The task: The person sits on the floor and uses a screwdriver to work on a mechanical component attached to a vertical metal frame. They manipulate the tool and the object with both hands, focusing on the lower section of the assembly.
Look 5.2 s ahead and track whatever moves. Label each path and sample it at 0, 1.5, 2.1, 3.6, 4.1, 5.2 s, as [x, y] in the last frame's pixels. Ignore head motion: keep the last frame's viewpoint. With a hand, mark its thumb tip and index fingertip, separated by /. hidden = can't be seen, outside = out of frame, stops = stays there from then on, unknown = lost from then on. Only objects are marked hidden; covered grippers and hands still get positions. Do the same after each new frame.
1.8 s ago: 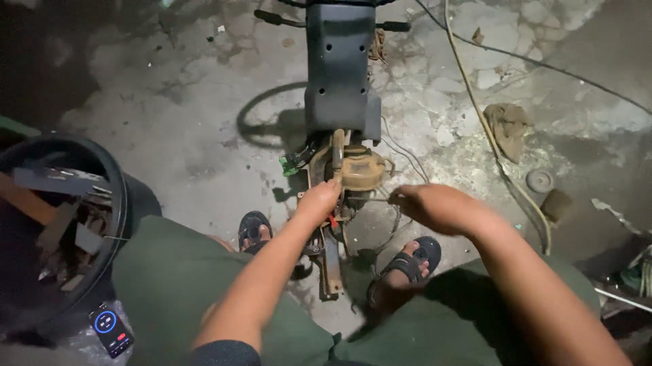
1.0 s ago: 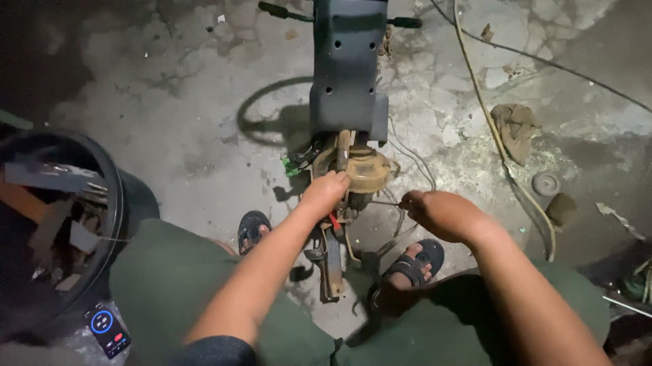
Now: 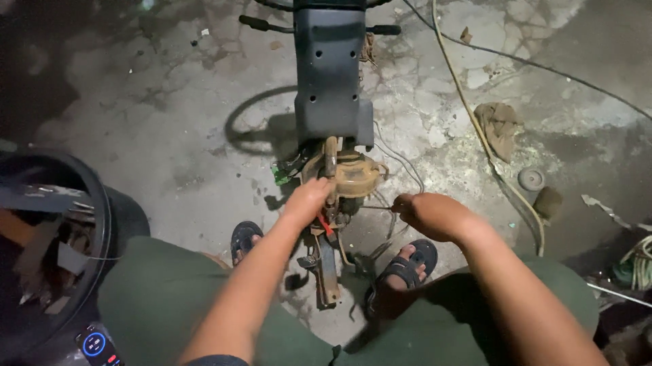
red-handled screwdriver: [324, 223] [324, 223] [324, 223] [324, 223] [324, 223] [318, 246]
left hand: [324, 194]/[328, 193] [331, 225]/[335, 216] [297, 185]/[267, 141] [281, 239]/[279, 238] [311, 224]/[307, 202] [306, 240]/[308, 233]
right hand: [401, 214]/[399, 207] [340, 232]/[338, 224] [372, 180]/[369, 177] [359, 189]/[358, 175] [357, 190]/[353, 178] [352, 194]/[347, 181]

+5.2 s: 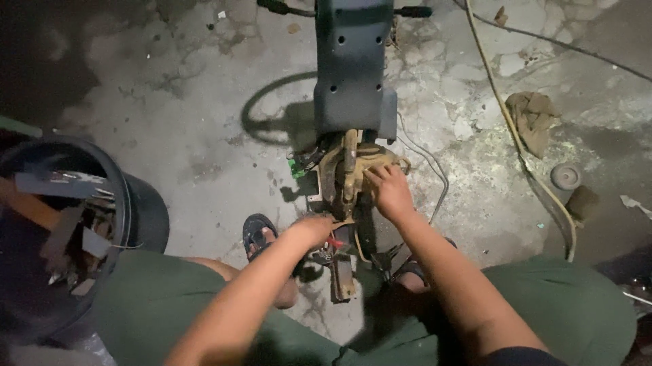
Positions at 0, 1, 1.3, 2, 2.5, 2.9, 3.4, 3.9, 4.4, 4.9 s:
red-handled screwdriver: [335, 242] [320, 178] [321, 177] [330, 181] [338, 185] [348, 183] [350, 195] [340, 208] stops
left hand: [323, 235]/[325, 228] [299, 195]/[311, 182] [303, 194]/[313, 183] [314, 200]/[313, 191] [317, 199]/[319, 195] [333, 204]/[338, 192] [350, 202]/[353, 190] [331, 215]/[339, 203] [335, 212]/[340, 204] [342, 208]/[341, 202]
right hand: [372, 188]/[366, 176] [370, 180]/[361, 165] [369, 173]/[356, 165] [373, 181]/[367, 173] [374, 186]/[365, 174] [371, 191]/[362, 174] [378, 184]/[370, 171] [375, 180]/[372, 170] [362, 186]/[356, 175] [379, 181]/[369, 169]

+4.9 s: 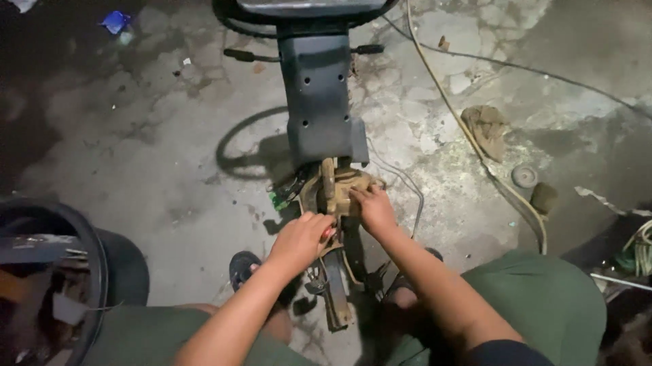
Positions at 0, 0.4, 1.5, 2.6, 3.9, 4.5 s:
right hand: [361, 203]/[350, 193] [358, 210]/[352, 198] [380, 197]/[378, 193] [342, 232]/[350, 198] [342, 216]/[369, 204] [344, 203]/[373, 195]

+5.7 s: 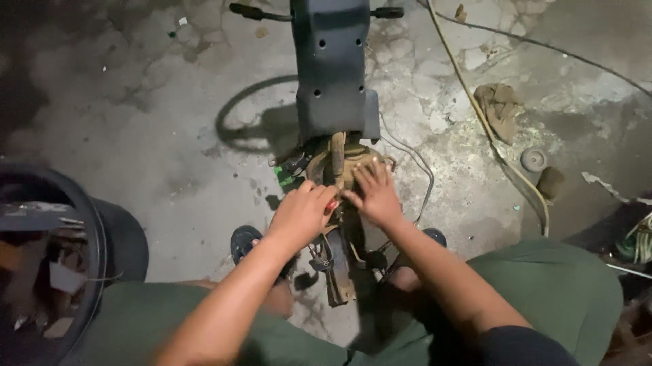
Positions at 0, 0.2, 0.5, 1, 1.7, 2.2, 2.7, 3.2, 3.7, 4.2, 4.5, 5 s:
left hand: [331, 209]/[331, 198] [332, 209]/[333, 199] [331, 210]/[331, 199] [330, 209]/[331, 197] [331, 207]/[331, 195] [331, 206]/[332, 196] [331, 208]/[332, 196] [331, 207]/[331, 197] [334, 205]/[334, 195] [334, 201]/[333, 192] [334, 201]/[335, 189] [338, 198]/[339, 187]
right hand: [342, 195]/[353, 169] [341, 188]/[354, 165] [343, 181]/[355, 164] [340, 179]/[349, 167] [354, 182]/[361, 162] [342, 193]/[350, 168] [341, 198]/[352, 170] [353, 188]/[360, 167] [364, 158]/[365, 156] [359, 154]/[361, 149] [355, 161]/[354, 157] [365, 159]/[361, 149]

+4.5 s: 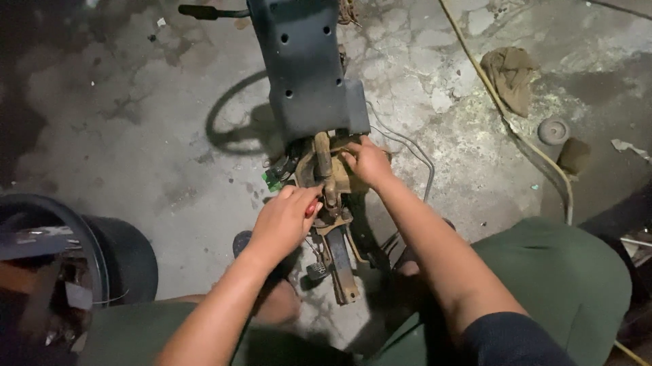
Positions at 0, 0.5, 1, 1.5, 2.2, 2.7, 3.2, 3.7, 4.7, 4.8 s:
right hand: [347, 156]/[346, 151] [356, 154]/[351, 144] [349, 158]/[340, 149] [356, 157]/[343, 148] [348, 162]/[336, 151] [344, 178]/[338, 169] [342, 185]/[336, 171] [349, 174]/[350, 163] [349, 202]/[373, 172] [345, 190]/[375, 167]

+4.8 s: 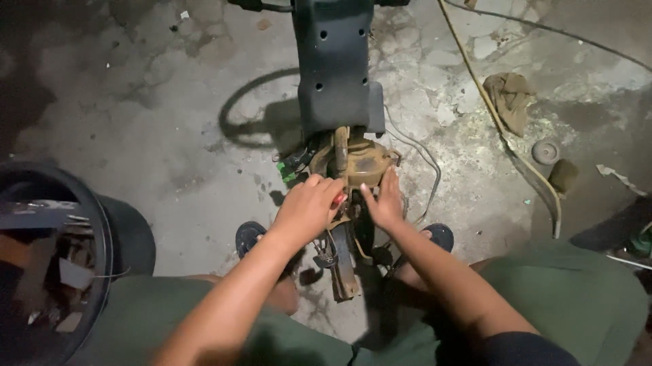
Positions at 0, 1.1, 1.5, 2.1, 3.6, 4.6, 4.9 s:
right hand: [359, 186]/[387, 168] [356, 184]/[387, 169] [353, 190]/[377, 164] [341, 196]/[352, 169] [354, 192]/[364, 167] [400, 159]/[398, 146] [397, 161]/[396, 148]

